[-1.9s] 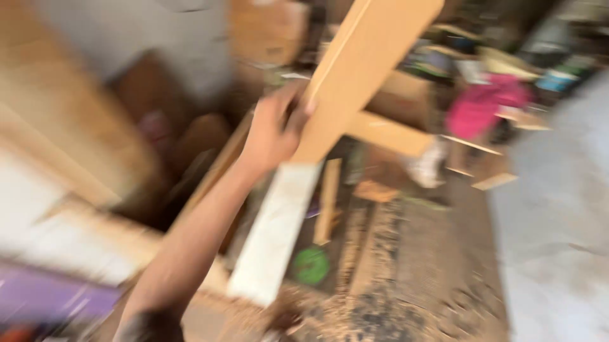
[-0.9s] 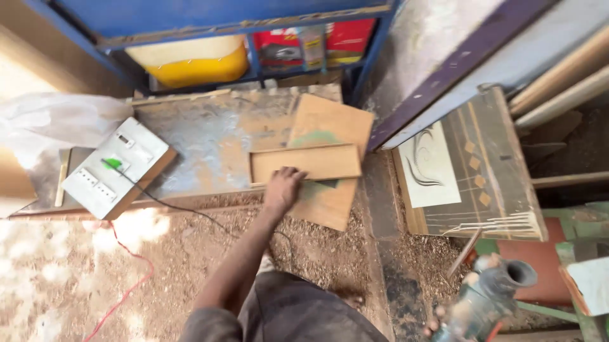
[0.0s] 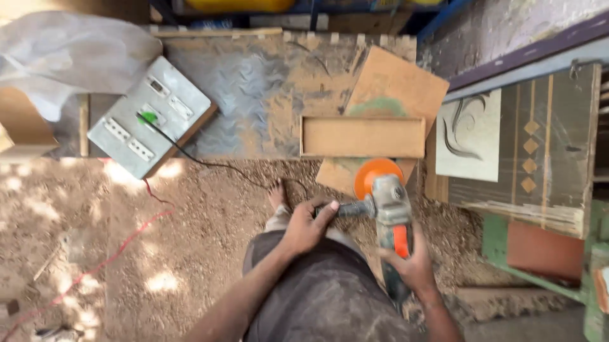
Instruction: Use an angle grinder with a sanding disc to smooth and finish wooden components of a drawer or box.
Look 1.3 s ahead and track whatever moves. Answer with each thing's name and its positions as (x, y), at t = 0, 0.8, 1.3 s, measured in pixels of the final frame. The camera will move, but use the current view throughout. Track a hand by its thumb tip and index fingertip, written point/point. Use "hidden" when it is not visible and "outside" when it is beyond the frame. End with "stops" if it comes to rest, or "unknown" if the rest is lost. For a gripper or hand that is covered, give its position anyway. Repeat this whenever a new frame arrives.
shallow rectangular wooden tray: (362, 137) (370, 133) (355, 101)
angle grinder with orange sanding disc: (393, 226) (409, 240) (413, 264)
left hand: (334, 205)/(337, 208) (320, 170)/(310, 121) (322, 124)/(365, 110)
right hand: (382, 242)/(398, 215) (388, 260)/(402, 246) (391, 278)/(407, 264)

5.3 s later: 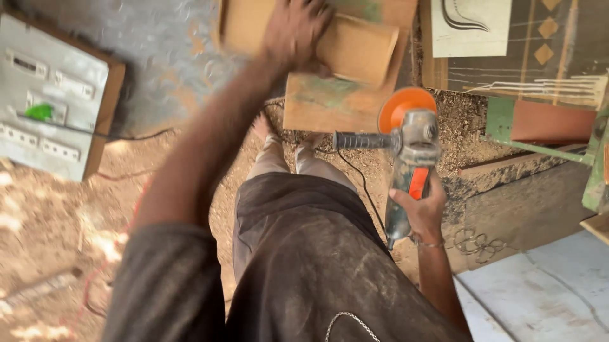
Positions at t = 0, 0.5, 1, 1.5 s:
shallow rectangular wooden tray: hidden (311, 52) (317, 50) (322, 48)
angle grinder with orange sanding disc: (413, 166) (405, 145) (352, 147) (335, 155)
right hand: (392, 191)/(408, 166) (389, 173)/(402, 149) (347, 178)/(352, 143) (334, 186)/(339, 149)

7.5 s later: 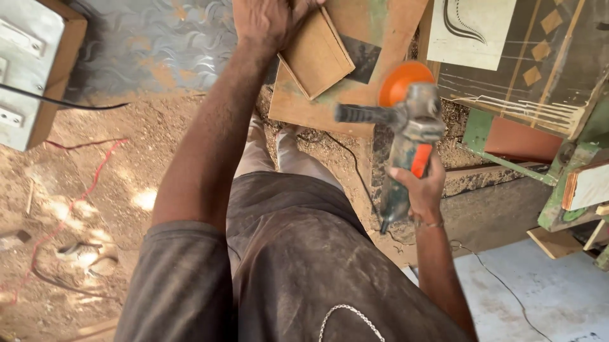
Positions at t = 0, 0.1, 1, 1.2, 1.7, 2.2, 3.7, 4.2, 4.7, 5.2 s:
shallow rectangular wooden tray: hidden hidden (326, 60) (328, 63) (328, 60) (328, 56) (330, 40) (345, 36) (341, 47) (334, 42)
angle grinder with orange sanding disc: (414, 147) (417, 160) (336, 151) (312, 151) (311, 155) (372, 149) (386, 182) (311, 158) (379, 128) (458, 111)
right hand: (391, 171)/(405, 147) (394, 181)/(410, 158) (325, 181)/(336, 145) (306, 183)/(319, 137) (304, 188)/(324, 131) (356, 178)/(372, 145) (370, 204)/(386, 179) (318, 190)/(329, 134) (368, 163)/(382, 120) (436, 139)/(450, 112)

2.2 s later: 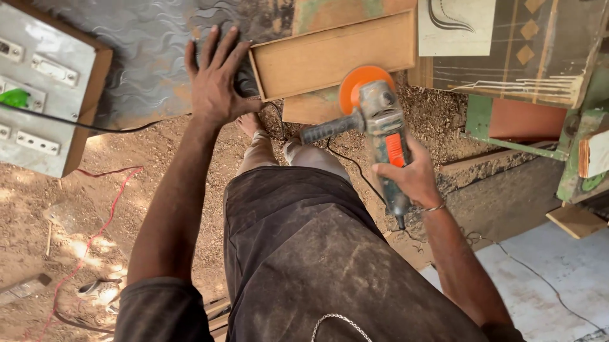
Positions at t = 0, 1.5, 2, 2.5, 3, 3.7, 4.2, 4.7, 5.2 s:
shallow rectangular wooden tray: (333, 55) (332, 41) (347, 35) (344, 46) (336, 42) outside outside (380, 27) (356, 36)
angle grinder with orange sanding disc: (386, 138) (404, 170) (329, 153) (391, 117) (466, 91) (453, 180) (472, 164) (516, 166) (482, 157)
left hand: (260, 112)/(245, 42) (304, 26)/(308, 23) (310, 27)/(321, 18) (314, 33)/(327, 13) (312, 31)/(319, 16) (421, 47)/outside (381, 8)/outside (369, 43)/(362, 31) (352, 48)/(353, 41)
right hand: (374, 168)/(385, 135) (391, 193)/(403, 167) (339, 184)/(343, 129) (384, 151)/(392, 110) (448, 121)/(457, 94) (451, 201)/(444, 176) (469, 194)/(472, 151) (500, 212)/(526, 135) (468, 214)/(489, 125)

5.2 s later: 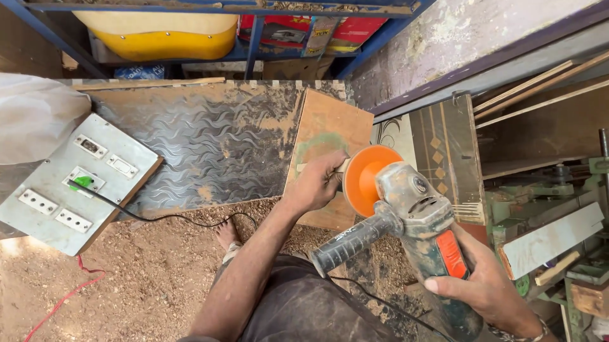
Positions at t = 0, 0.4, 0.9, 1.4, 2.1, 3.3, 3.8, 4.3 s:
shallow rectangular wooden tray: (343, 168) (353, 172) (363, 172) (374, 181) (355, 180) (418, 148) (345, 162) (347, 174)
angle grinder with orange sanding disc: (430, 242) (452, 255) (444, 263) (478, 269) (428, 256) (465, 266) (424, 259) (366, 227)
left hand: (340, 175)/(341, 171) (350, 177)/(346, 174) (354, 180)/(349, 173) (356, 183)/(348, 178) (352, 187)/(353, 181) (398, 150)/(388, 133) (294, 181)/(293, 167) (296, 194)/(294, 180)
right hand: (430, 281)/(430, 223) (449, 291)/(448, 241) (446, 299)/(444, 252) (473, 300)/(469, 265) (433, 301)/(430, 242) (470, 290)/(447, 255) (424, 284)/(418, 249) (359, 257)/(366, 217)

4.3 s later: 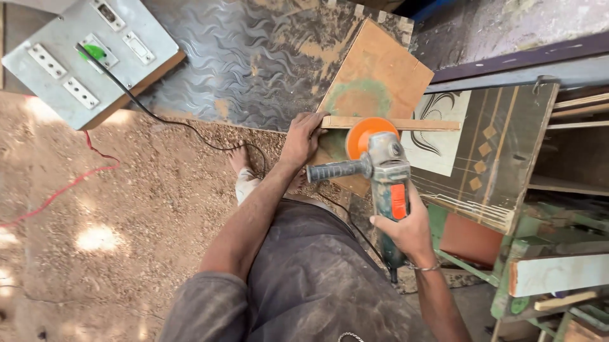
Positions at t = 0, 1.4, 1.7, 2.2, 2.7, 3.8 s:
angle grinder with orange sanding disc: (391, 190) (366, 176) (386, 183) (402, 186) (378, 177) (411, 182)
right hand: (371, 218)/(394, 179) (351, 208)/(372, 166) (365, 210)/(389, 169) (380, 211)/(404, 172) (363, 209)/(394, 157) (391, 209)/(426, 161)

